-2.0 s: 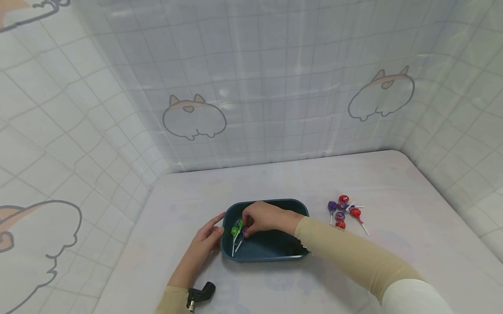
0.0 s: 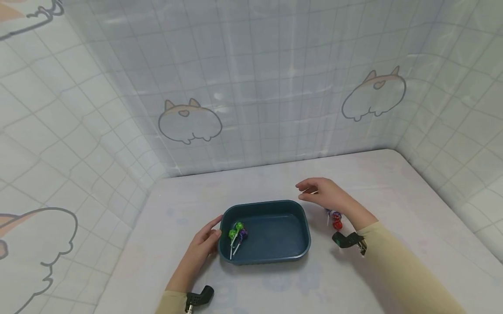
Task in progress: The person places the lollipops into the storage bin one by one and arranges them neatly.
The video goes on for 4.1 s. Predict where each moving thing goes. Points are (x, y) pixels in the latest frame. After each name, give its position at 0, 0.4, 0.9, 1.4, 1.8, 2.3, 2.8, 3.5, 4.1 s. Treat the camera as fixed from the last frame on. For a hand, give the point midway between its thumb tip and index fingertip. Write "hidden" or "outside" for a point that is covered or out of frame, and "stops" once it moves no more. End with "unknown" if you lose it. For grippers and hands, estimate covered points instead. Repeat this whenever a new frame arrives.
purple lollipop: (329, 212) (329, 212) (329, 212) (328, 207) (327, 206) (322, 197) (321, 196) (307, 194) (286, 197)
right hand: (292, 194) (305, 198) (318, 201) (320, 207) (318, 205) (313, 195) (311, 194) (298, 191) (277, 194)

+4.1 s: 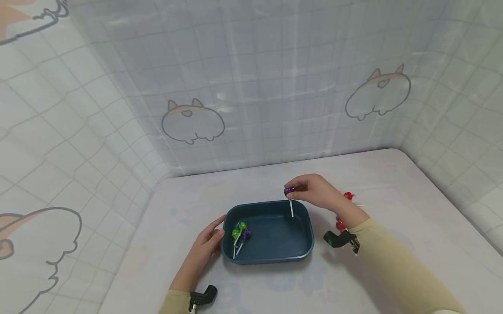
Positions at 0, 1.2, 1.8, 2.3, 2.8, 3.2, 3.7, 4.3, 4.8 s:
purple lollipop: (289, 196) (251, 216) (251, 227) (252, 228) stops
right hand: (280, 193) (242, 215) (242, 224) (245, 228) (244, 229) (245, 227) (244, 229) (245, 229) (246, 222)

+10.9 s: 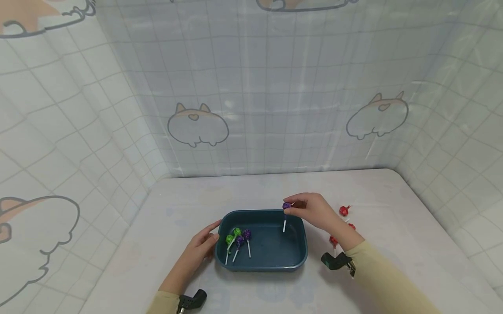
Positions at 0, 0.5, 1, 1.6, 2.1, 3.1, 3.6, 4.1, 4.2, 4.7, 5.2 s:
purple lollipop: (286, 211) (268, 227) (259, 240) (256, 244) stops
right hand: (278, 209) (260, 224) (250, 239) (248, 244) (248, 244) (246, 242) (247, 229) (275, 217) (280, 216) (304, 211) (322, 210)

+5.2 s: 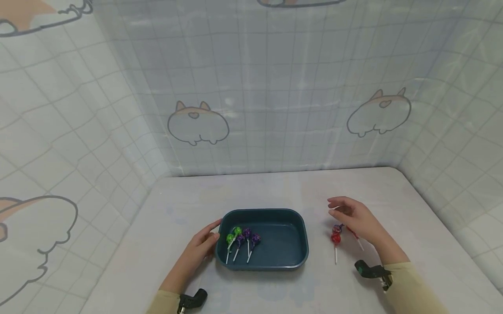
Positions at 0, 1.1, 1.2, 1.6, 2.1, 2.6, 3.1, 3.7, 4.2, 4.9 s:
purple lollipop: (338, 228) (336, 227) (336, 227) (334, 225) (331, 206) (334, 207) (332, 210) (329, 209) (316, 211) (289, 218)
right hand: (323, 209) (331, 230) (331, 231) (327, 230) (323, 210) (324, 205) (324, 208) (322, 206) (309, 208) (283, 214)

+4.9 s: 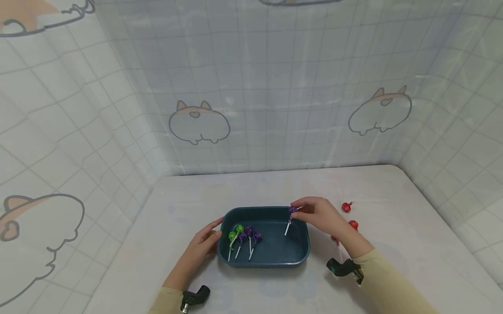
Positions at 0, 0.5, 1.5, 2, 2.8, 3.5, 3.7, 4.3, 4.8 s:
purple lollipop: (291, 215) (278, 221) (265, 234) stops
right hand: (285, 212) (271, 219) (257, 231) (255, 232) (253, 231) (256, 226) (262, 221) (283, 214) (304, 212)

